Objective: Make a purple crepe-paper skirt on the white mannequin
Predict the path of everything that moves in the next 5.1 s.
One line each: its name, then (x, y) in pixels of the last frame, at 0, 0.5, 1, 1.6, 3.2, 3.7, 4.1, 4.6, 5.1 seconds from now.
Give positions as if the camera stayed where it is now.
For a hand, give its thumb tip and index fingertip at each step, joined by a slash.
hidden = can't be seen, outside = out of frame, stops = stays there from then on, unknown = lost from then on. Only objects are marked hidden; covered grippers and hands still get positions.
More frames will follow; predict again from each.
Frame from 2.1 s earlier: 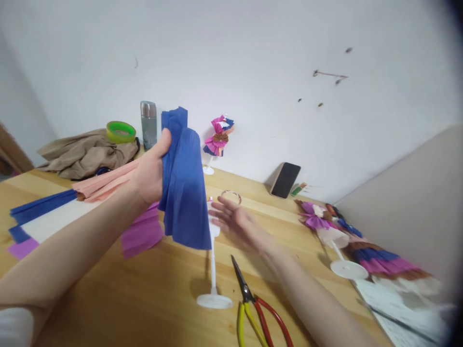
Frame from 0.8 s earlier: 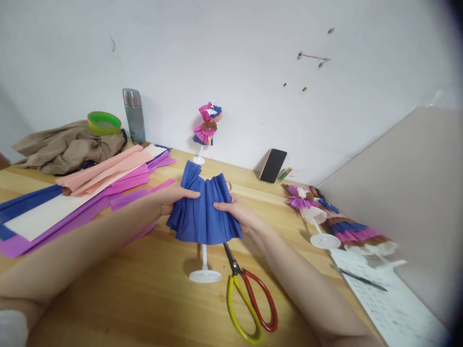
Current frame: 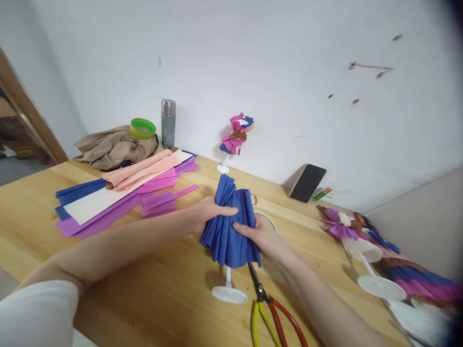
blue pleated crepe paper: (231, 227) (226, 225) (244, 203) (242, 223) (205, 187) (205, 191) (196, 187) stops
pink pleated crepe paper: (158, 181) (158, 181) (158, 181) (158, 181) (158, 181) (158, 181) (174, 175) (203, 163) (227, 196)
white mannequin on a stand: (229, 273) (229, 273) (229, 273) (229, 273) (275, 189) (265, 193) (264, 193) (265, 192) (253, 192)
left hand: (244, 212)/(241, 209) (249, 216)/(246, 212) (236, 200)/(235, 193) (261, 236)/(257, 219) (210, 196)/(211, 180) (216, 187)/(213, 183) unknown
right hand: (231, 224)/(230, 221) (232, 218)/(233, 214) (250, 202)/(252, 199) (244, 212)/(241, 206) (243, 208)/(244, 215) (239, 210)/(241, 218) (241, 209)/(241, 224) (266, 201)/(277, 221) (237, 212)/(242, 225)

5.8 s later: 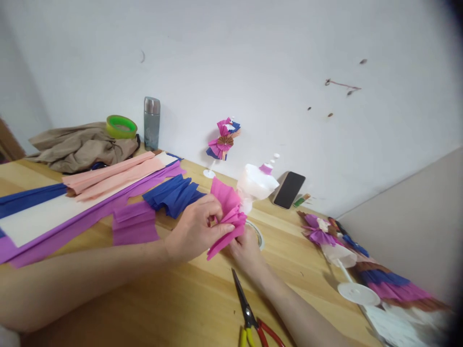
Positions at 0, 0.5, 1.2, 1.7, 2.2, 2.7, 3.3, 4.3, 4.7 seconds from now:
pink pleated crepe paper: (228, 214) (188, 183) (202, 182) stops
small purple crepe paper sheet: (135, 224) (135, 224) (141, 224) (197, 231) (234, 238) (234, 245) (246, 236) (253, 223) (253, 221)
left hand: (232, 223)/(211, 229) (188, 180)/(185, 181) (155, 210)/(145, 205) (203, 221)/(204, 220) (233, 221)/(230, 227) (229, 197)/(234, 219) (213, 222)/(219, 223) (233, 201)/(221, 205) (239, 206)/(222, 203)
right hand: (224, 227)/(224, 241) (222, 226)/(228, 241) (223, 224)/(227, 240) (229, 254)/(224, 245) (262, 235)/(262, 232) (256, 242)/(271, 257) (270, 226)/(264, 226) (252, 214)/(259, 217) (248, 207)/(255, 206)

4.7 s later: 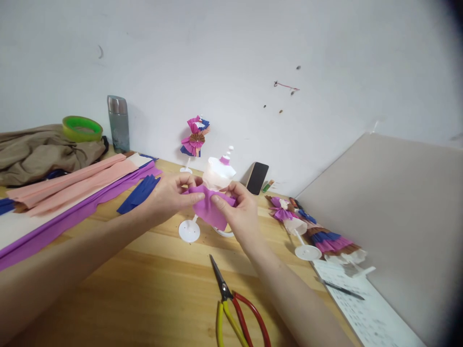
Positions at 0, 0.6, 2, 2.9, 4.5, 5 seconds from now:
small purple crepe paper sheet: (211, 206) (210, 206) (195, 208) (184, 258) (174, 291) (176, 285)
white tape roll: (226, 229) (226, 229) (226, 229) (222, 221) (196, 233) (194, 230)
left hand: (204, 196)/(189, 196) (206, 194)/(194, 195) (191, 189)/(187, 192) (187, 233)/(188, 244) (183, 276)/(175, 279) (185, 245)/(184, 242)
right hand: (212, 196)/(219, 195) (213, 193)/(219, 199) (221, 198)/(223, 204) (227, 239)/(230, 235) (200, 242)/(203, 239) (185, 243)/(199, 243)

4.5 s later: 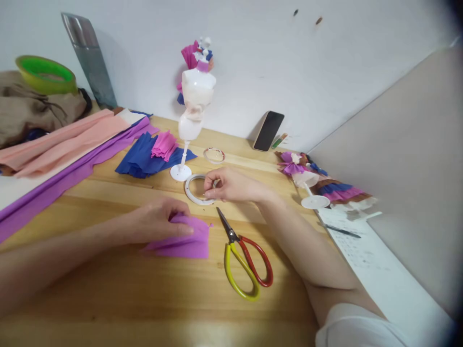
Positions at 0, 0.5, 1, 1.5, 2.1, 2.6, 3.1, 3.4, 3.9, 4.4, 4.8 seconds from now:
small purple crepe paper sheet: (182, 238) (185, 234) (186, 234) (184, 232) (185, 216) (187, 218) (190, 219) (191, 218) (196, 224) stops
white tape roll: (200, 189) (197, 186) (195, 187) (196, 190) (196, 179) (195, 183) (194, 184) (193, 183) (190, 179) (192, 182) (205, 214)
left hand: (190, 226)/(183, 229) (189, 200)/(189, 197) (187, 199)/(187, 205) (186, 197)/(185, 201) (183, 188)/(176, 193) (182, 190)/(178, 194) (183, 193)/(186, 183) (186, 198)/(189, 201) (184, 196)/(188, 197) (184, 197)/(188, 199) (188, 224)/(190, 233)
right hand: (206, 196)/(209, 194) (190, 198)/(204, 197) (187, 200)/(203, 198) (210, 206)/(207, 205) (211, 186)/(212, 188) (208, 188)/(212, 190) (210, 190)/(211, 190) (212, 183)/(213, 180) (207, 182)/(217, 185) (221, 173)/(222, 178) (226, 166)/(227, 169)

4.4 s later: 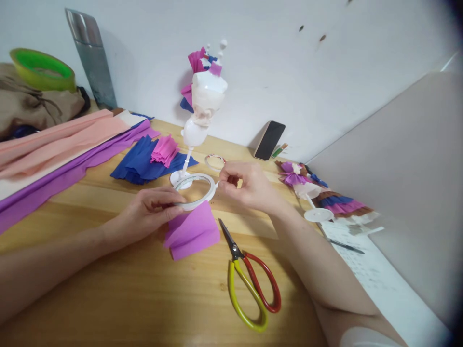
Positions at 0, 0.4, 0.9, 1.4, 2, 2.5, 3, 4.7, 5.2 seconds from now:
small purple crepe paper sheet: (192, 231) (192, 231) (192, 231) (192, 231) (192, 231) (192, 231) (192, 231) hidden (229, 278)
white tape roll: (195, 191) (209, 229) (208, 218) (208, 223) (218, 229) (223, 246) (223, 249) (204, 203) (196, 205)
red and yellow scissors: (244, 269) (244, 269) (244, 269) (252, 237) (267, 239) (271, 253) (265, 248) (252, 226) (252, 226)
left hand: (185, 208)/(189, 210) (190, 240)/(192, 251) (186, 233)/(196, 235) (187, 241)/(196, 242) (189, 246)/(208, 247) (194, 262)/(216, 261) (193, 264)/(215, 262) (193, 220)/(200, 220) (189, 217)/(191, 224)
right hand: (226, 182)/(227, 187) (229, 174)/(230, 177) (251, 270)/(252, 270) (246, 233)/(245, 222) (277, 253)/(248, 228) (266, 241)/(245, 248) (263, 254)/(246, 241) unknown

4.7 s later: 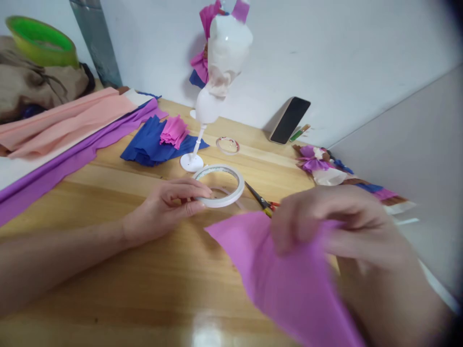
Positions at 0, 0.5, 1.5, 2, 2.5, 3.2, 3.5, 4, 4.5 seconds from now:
small purple crepe paper sheet: hidden (244, 261) (230, 249) (228, 248) (226, 246) (224, 246) (222, 248) (218, 251) (215, 249)
white tape roll: (218, 186) (208, 188) (204, 187) (206, 189) (205, 189) (204, 189) (205, 189) (203, 190) (202, 186)
left hand: (206, 203)/(213, 203) (201, 200)/(202, 207) (204, 202)/(197, 214) (207, 204)/(196, 219) (205, 204)/(201, 217) (200, 209)/(198, 218) (197, 209)/(196, 218) (198, 205)/(184, 218) (200, 203)/(194, 215)

